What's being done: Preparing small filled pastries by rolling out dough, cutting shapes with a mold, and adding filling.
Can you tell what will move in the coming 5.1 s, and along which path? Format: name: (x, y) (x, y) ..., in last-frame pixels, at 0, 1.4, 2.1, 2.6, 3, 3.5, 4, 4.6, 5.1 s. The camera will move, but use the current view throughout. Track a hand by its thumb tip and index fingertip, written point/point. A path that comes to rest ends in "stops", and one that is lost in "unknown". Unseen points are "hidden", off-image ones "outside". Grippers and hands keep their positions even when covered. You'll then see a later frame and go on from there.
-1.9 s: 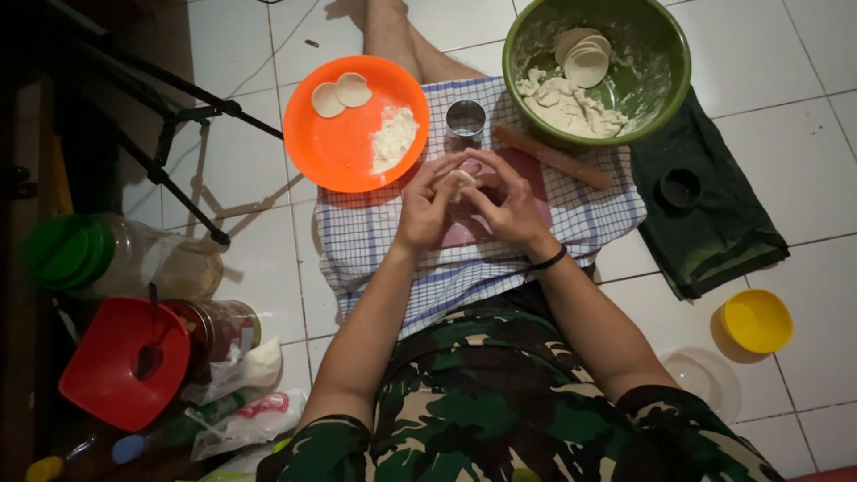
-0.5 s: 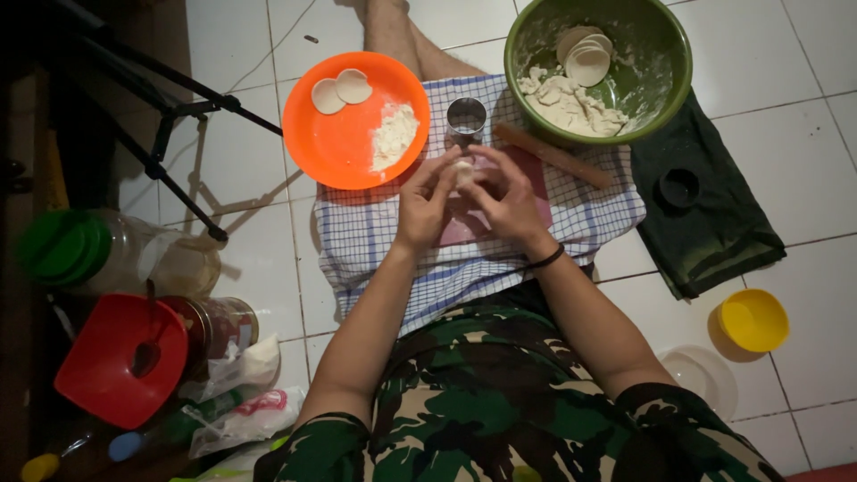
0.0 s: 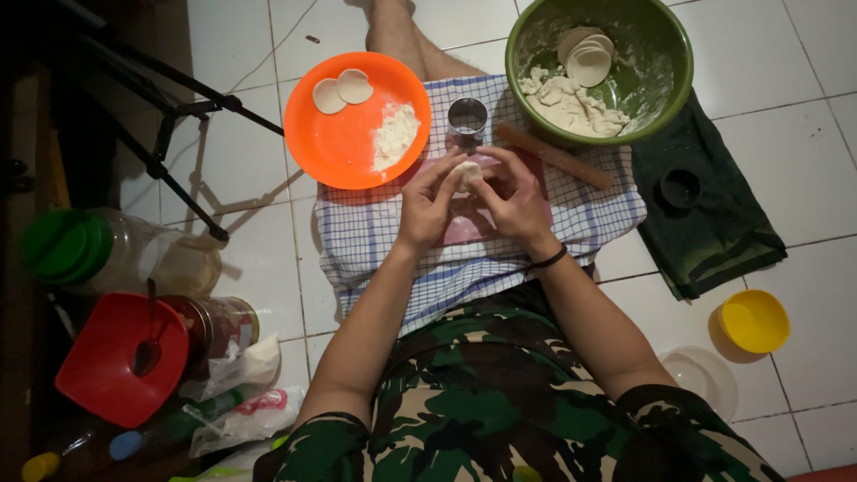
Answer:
small white dough disc: (467, 173) (445, 170) (444, 171) (446, 171) (453, 175) (455, 174) (456, 172) (463, 176) (453, 175)
left hand: (463, 175)/(468, 156) (454, 169)/(446, 151) (453, 167)/(447, 148) (462, 171)/(450, 150) (468, 175)/(456, 158) (462, 171)/(454, 150) (464, 173)/(458, 154) (456, 170)/(453, 166) (466, 175)/(449, 154)
right hand: (466, 184)/(476, 147) (479, 172)/(480, 144) (495, 168)/(483, 147) (474, 175)/(472, 157) (453, 199)/(455, 152) (460, 181)/(460, 151) (455, 193)/(455, 151) (458, 188)/(461, 151) (458, 187)/(462, 146)

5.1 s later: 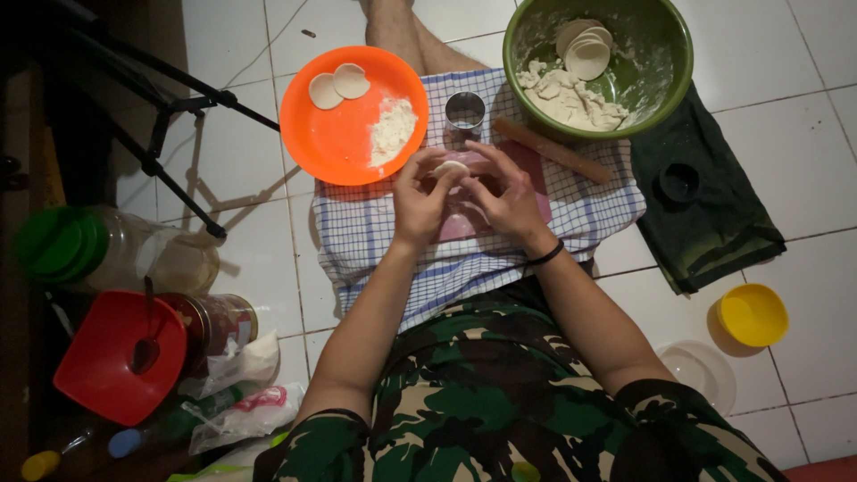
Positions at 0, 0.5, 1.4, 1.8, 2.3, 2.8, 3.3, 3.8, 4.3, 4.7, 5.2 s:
left hand: (464, 172)/(447, 150) (465, 172)/(452, 150) (453, 167)/(452, 148) (466, 171)/(461, 147) (469, 171)/(473, 157) (465, 168)/(467, 152) (468, 172)/(465, 146) (463, 172)/(468, 144) (457, 169)/(464, 138) (459, 172)/(463, 144) (456, 173)/(462, 149)
right hand: (456, 184)/(460, 142) (461, 178)/(466, 138) (451, 192)/(458, 138) (457, 186)/(457, 141) (455, 192)/(456, 144) (452, 195)/(456, 143) (458, 185)/(462, 137) (461, 179)/(468, 137) (456, 183)/(456, 160) stops

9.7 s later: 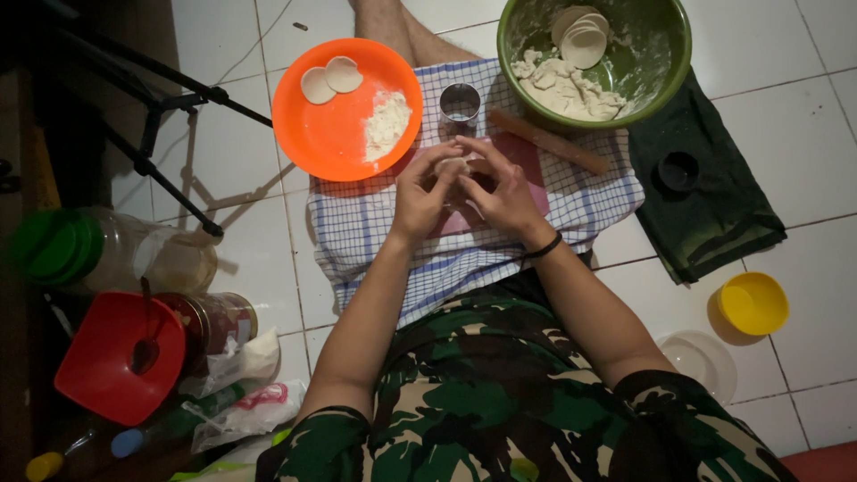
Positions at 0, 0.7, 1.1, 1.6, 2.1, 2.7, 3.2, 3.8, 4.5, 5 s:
right hand: (454, 184)/(449, 139) (453, 184)/(448, 142) (452, 178)/(451, 138) (448, 182)/(454, 134) (449, 195)/(447, 138) (450, 185)/(452, 135) (455, 173)/(464, 124) (450, 188)/(449, 133) (448, 187)/(447, 136) (467, 168)/(470, 126)

